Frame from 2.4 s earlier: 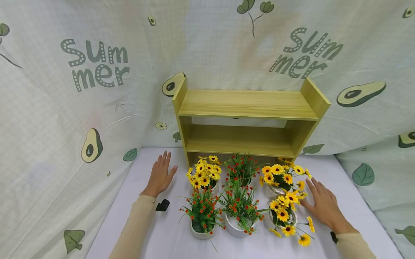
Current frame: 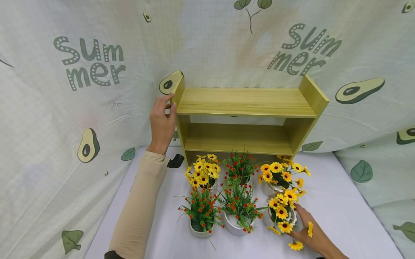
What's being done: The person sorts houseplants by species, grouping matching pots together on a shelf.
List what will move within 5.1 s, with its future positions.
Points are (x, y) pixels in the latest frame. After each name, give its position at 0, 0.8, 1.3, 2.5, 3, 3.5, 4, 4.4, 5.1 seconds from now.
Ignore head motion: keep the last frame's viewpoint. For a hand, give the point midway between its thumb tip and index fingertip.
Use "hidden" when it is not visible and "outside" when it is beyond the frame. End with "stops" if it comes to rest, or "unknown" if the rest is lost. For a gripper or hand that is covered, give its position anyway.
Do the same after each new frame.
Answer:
sunflowers in white ribbed pot: (282, 214) (282, 215) (286, 218) (296, 194) (300, 163) (306, 122) (306, 88) (299, 81) (299, 78)
right hand: (290, 221) (292, 223) (289, 220) (302, 194) (306, 166) (311, 120) (307, 88) (302, 83) (311, 79)

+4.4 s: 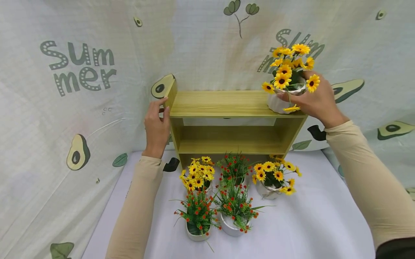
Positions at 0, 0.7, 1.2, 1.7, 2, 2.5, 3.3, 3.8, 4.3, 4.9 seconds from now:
sunflowers in white pot with twine bow: (271, 178) (271, 178) (271, 178) (271, 178) (271, 178) (271, 178) (271, 178) (271, 176) (272, 177) (280, 173)
right hand: (290, 85) (298, 81) (308, 100) (317, 139) (313, 158) (302, 182) (281, 187) (278, 184) (277, 184) (282, 181)

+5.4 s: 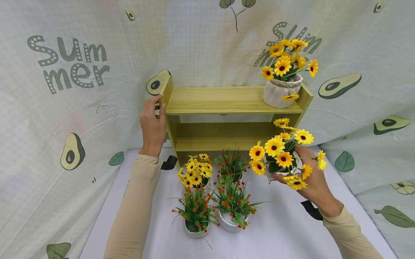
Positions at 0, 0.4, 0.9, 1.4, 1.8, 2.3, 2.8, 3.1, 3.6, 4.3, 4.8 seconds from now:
sunflowers in white pot with twine bow: (280, 157) (270, 134) (249, 103) (238, 83) (235, 77) stops
right hand: (283, 163) (271, 138) (256, 108) (242, 93) (236, 83) (238, 83) (241, 83) (247, 98) (259, 144) (261, 192) (251, 213)

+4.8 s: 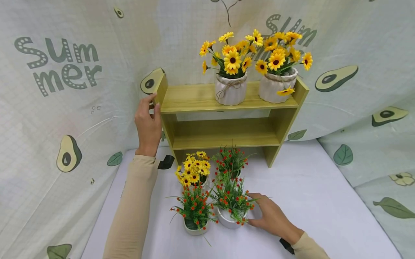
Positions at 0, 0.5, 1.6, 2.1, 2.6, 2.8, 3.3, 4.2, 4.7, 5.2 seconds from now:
red-flowered grass in wide white pot: (231, 202) (232, 202) (233, 204) (238, 210) (248, 205) (250, 201) (250, 184) (258, 136) (255, 127) (254, 125)
right hand: (249, 210) (238, 215) (236, 212) (241, 214) (255, 206) (258, 203) (259, 183) (267, 140) (261, 131) (258, 128)

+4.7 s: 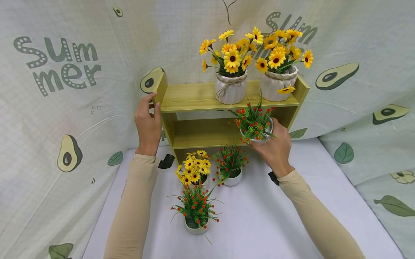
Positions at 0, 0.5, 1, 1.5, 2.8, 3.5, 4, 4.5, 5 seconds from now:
right hand: (262, 130) (258, 126) (257, 125) (259, 124) (262, 164) (250, 176) (238, 177) (233, 174) (233, 175)

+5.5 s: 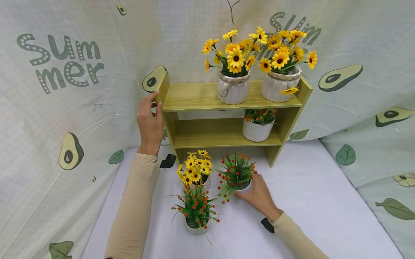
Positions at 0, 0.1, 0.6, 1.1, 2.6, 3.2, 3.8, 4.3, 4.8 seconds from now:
red-flowered grass in small white pot: (238, 176) (239, 176) (242, 169) (233, 146) (220, 126) stops
right hand: (241, 184) (241, 184) (243, 173) (236, 151) (224, 128) (228, 135) (227, 181) (215, 217) (203, 222)

